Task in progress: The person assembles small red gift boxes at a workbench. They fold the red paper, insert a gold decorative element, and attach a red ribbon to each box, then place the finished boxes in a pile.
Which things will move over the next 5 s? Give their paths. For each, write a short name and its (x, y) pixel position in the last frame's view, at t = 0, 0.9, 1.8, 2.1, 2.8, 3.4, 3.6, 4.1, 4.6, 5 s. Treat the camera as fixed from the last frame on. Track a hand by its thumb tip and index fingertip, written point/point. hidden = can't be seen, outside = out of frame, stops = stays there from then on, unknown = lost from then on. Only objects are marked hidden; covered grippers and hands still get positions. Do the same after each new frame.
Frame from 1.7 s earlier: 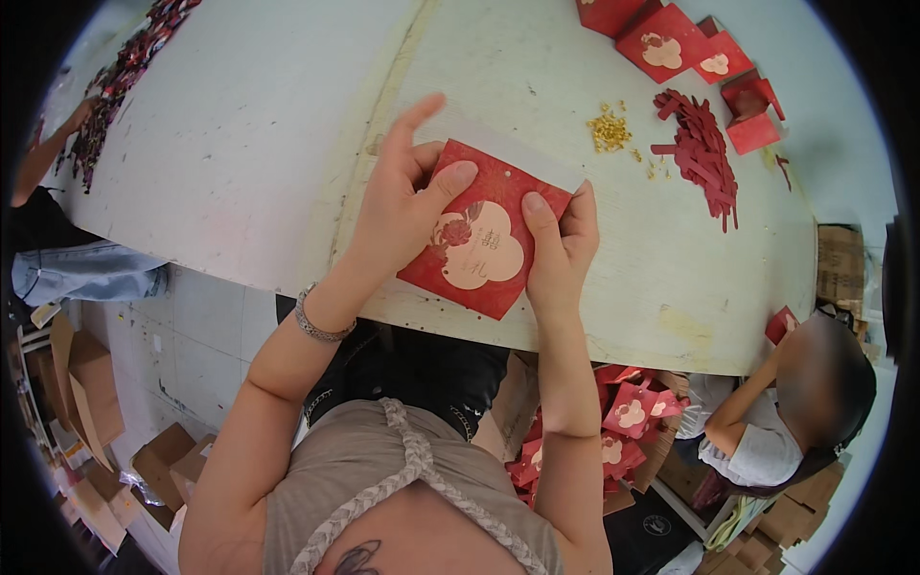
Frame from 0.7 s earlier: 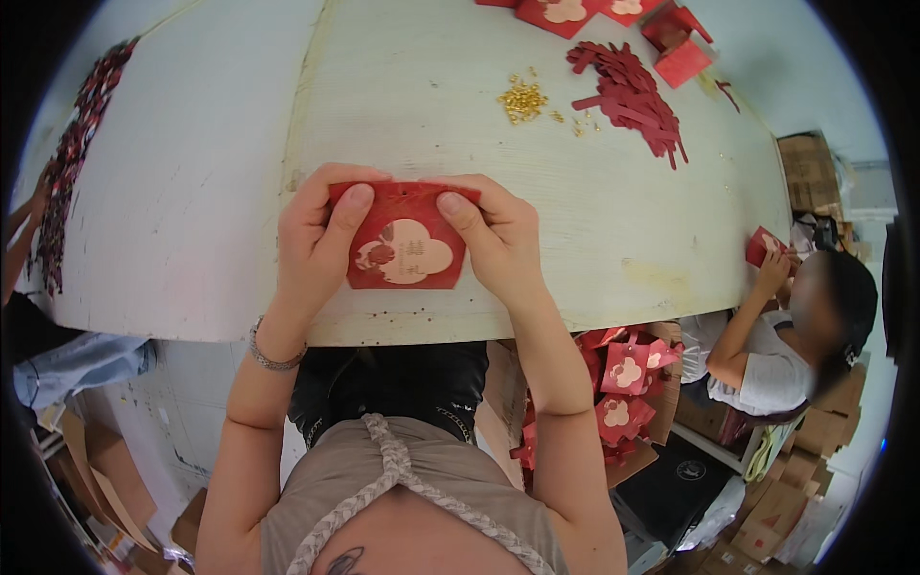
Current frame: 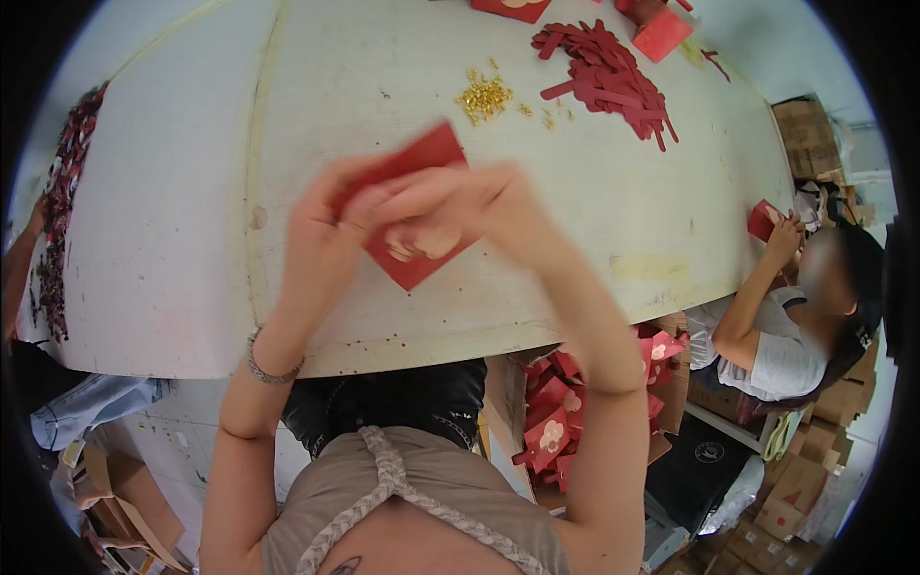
red gift box with flower print: (414, 208) (379, 240) (388, 254) (377, 262) (385, 252) (386, 271) (388, 268) (394, 254) (388, 270) (357, 275)
dark red ribbon strap: hidden hidden (618, 136) (410, 148) (382, 120) (450, 252) (457, 261) (445, 309) (398, 160) (379, 204)
left hand: (384, 194)/(387, 163) (349, 180)/(357, 167) (368, 191)/(375, 181) (359, 186)/(375, 164) (355, 208)/(355, 190) (371, 227)/(371, 222) (376, 229)/(371, 224) (379, 244)/(377, 242) (347, 246)/(339, 230) (359, 190)/(393, 162)
right hand: (436, 227)/(397, 211) (600, 99)/(617, 85) (615, 141)/(618, 136) (423, 217)/(396, 196) (582, 128)/(589, 126) (411, 247)/(414, 243) (405, 253)/(420, 242) (409, 253)/(416, 249) (386, 249)/(402, 226) (365, 278)/(391, 254)

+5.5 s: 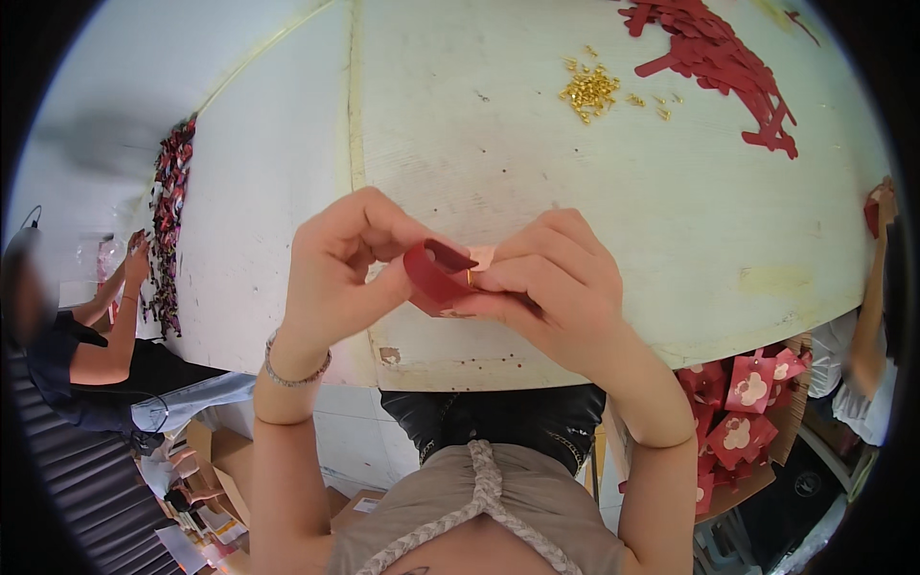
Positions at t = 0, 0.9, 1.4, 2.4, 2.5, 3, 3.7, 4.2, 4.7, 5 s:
red gift box with flower print: (469, 276) (471, 266) (472, 271) (456, 283) (458, 283) (488, 305) (531, 302) (769, 434) hidden hidden
red gift box with flower print: outside outside outside outside outside outside outside outside (440, 282) (420, 340)
dark red ribbon strap: (433, 273) (435, 283) (454, 332) (464, 320) (465, 317) (488, 260) (518, 271) hidden hidden hidden
small gold fastener: (469, 276) (470, 282) (473, 299) hidden hidden hidden hidden hidden hidden hidden
left hand: (428, 255)/(415, 252) (421, 264)/(416, 249) (458, 324)/(452, 291) (471, 319)/(464, 290) (473, 318)/(462, 293) (484, 294)/(475, 273) (504, 296)/(500, 275) outside (438, 333)/(298, 290) (416, 324)/(406, 254)
right hand: (466, 309)/(494, 283) (470, 313)/(497, 284) (476, 330)/(489, 303) (470, 325)/(482, 302) (471, 322)/(489, 302) (483, 290)/(531, 287) (507, 300)/(516, 271) (782, 400)/(803, 380) (491, 326)/(543, 262) (512, 302)/(533, 263)

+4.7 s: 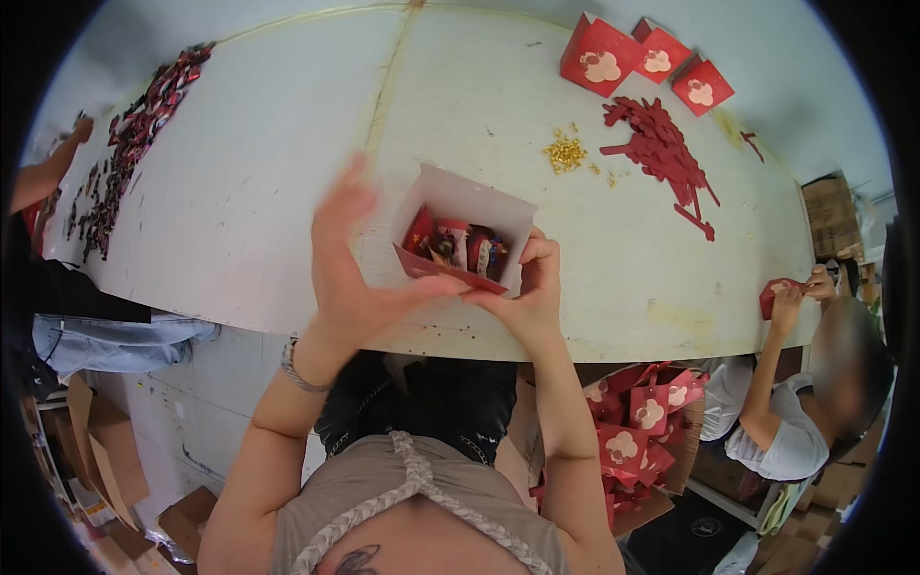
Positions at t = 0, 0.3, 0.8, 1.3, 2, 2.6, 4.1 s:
red gift box with flower print: (463, 233) (453, 260) (458, 264) (457, 258) (438, 261) (437, 275) (485, 230)
left hand: (452, 269)/(377, 190) (424, 267)/(416, 219) (420, 252)/(437, 249) (428, 235)/(434, 232) (431, 219)/(434, 192) (432, 213)/(438, 220) (466, 182)/(467, 169)
right hand: (460, 299)/(514, 255) (492, 274)/(511, 251) (495, 269)/(511, 257) (510, 257)/(508, 264) (487, 223)/(495, 203) (500, 240)/(490, 249) (496, 185)/(502, 171)

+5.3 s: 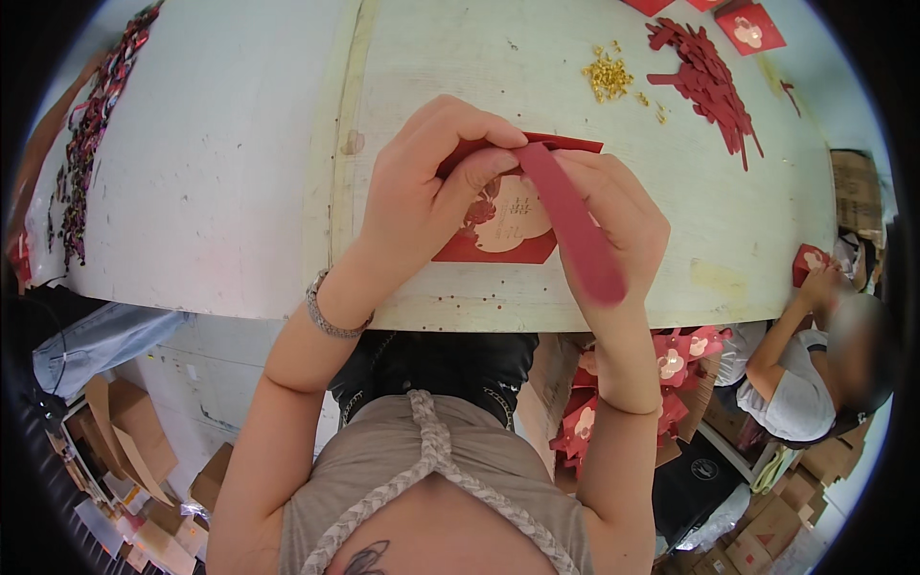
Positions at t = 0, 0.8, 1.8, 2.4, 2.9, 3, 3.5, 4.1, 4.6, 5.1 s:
red gift box with flower print: (503, 206) (497, 213) (486, 199) (491, 199) (486, 227) (492, 228) (510, 250) (716, 408) hidden hidden
red gift box with flower print: outside outside outside outside outside outside outside outside (442, 260) (443, 205)
dark red ribbon strap: (572, 220) (553, 96) (451, 180) (453, 226) (463, 200) (471, 198) (501, 225) hidden hidden hidden
left hand: (495, 150)/(506, 141) (491, 161)/(489, 142) (445, 155)/(466, 148) (456, 231)/(485, 189) (443, 204)/(456, 186) (448, 208)/(462, 190) (473, 226)/(481, 214) outside (449, 135)/(430, 154) (399, 218)/(370, 166)
right hand: (540, 193)/(545, 172) (511, 172)/(538, 159) (482, 232)/(516, 208) (488, 239)/(512, 215) (483, 229)/(513, 202) (492, 224)/(522, 206) (508, 233)/(523, 222) (743, 402)/(747, 391) (488, 275)/(479, 122) (474, 234)/(514, 180)

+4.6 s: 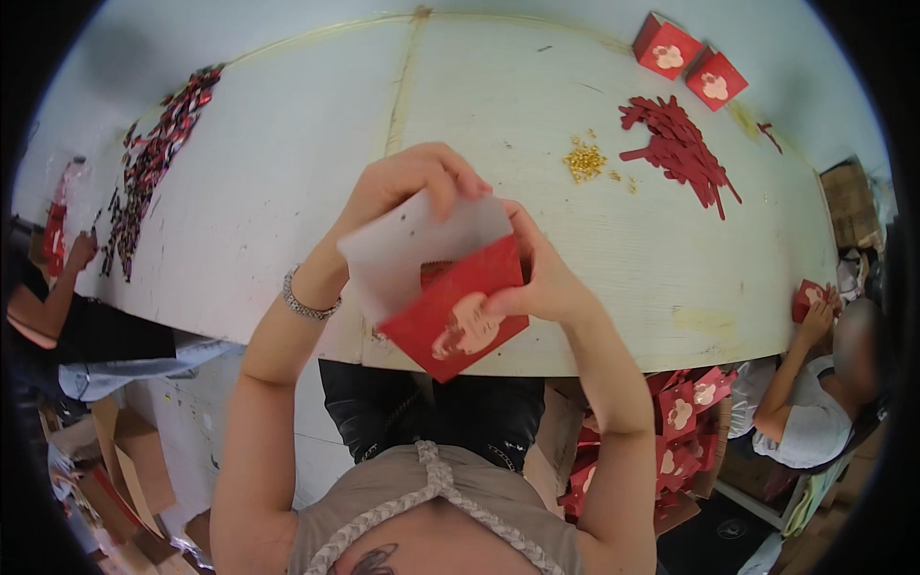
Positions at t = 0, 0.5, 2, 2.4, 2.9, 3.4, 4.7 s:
red gift box with flower print: (446, 295) (452, 262) (457, 295) (453, 301) (444, 312) (532, 220) (499, 247)
left hand: (451, 212)/(439, 225) (419, 274)/(400, 238) (452, 238)/(453, 233) (445, 256)/(444, 257) (442, 261)/(434, 266) (513, 272)/(511, 230) (492, 206)/(499, 191)
right hand: (480, 311)/(476, 206) (472, 285)/(502, 247) (487, 248)/(482, 233) (486, 263)/(480, 254) (479, 272)/(471, 256) (502, 273)/(522, 235) (527, 210)/(536, 198)

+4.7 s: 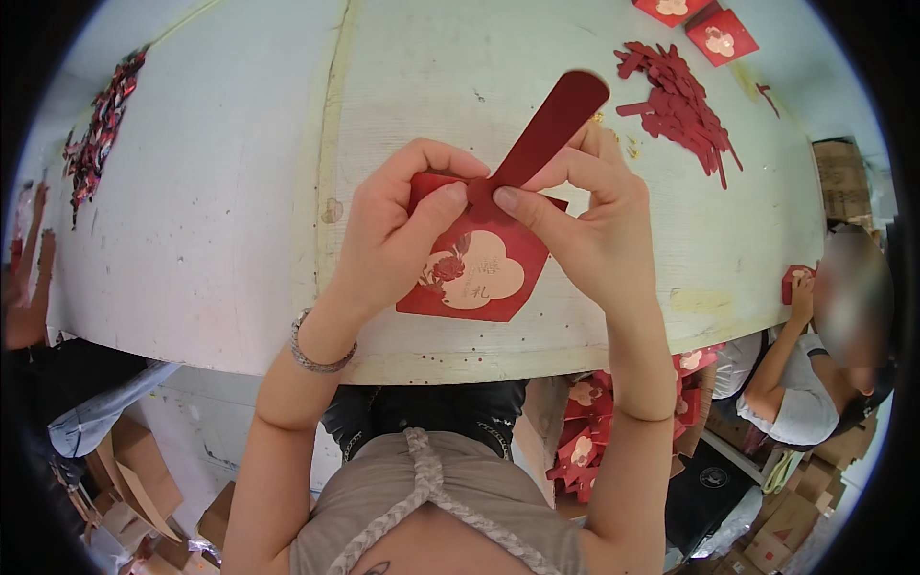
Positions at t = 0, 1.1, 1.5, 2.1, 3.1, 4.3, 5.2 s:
red gift box with flower print: (476, 253) (489, 252) (498, 249) (495, 248) (506, 220) (497, 224) (488, 230)
dark red ribbon strap: (543, 137) (521, 119) (558, 205) (510, 140) (465, 222) (449, 242) (449, 260)
left hand: (464, 194)/(473, 170) (470, 203)/(473, 183) (485, 211)/(490, 199) (482, 220)/(469, 212) (450, 187)/(458, 184) (451, 221)/(448, 204) (452, 244)/(471, 229)
right hand: (511, 194)/(524, 180) (624, 163)/(630, 159) (508, 240)/(520, 226) (491, 246)/(516, 224) (480, 268)/(515, 248) (482, 267)/(517, 247) (474, 283)/(507, 260)

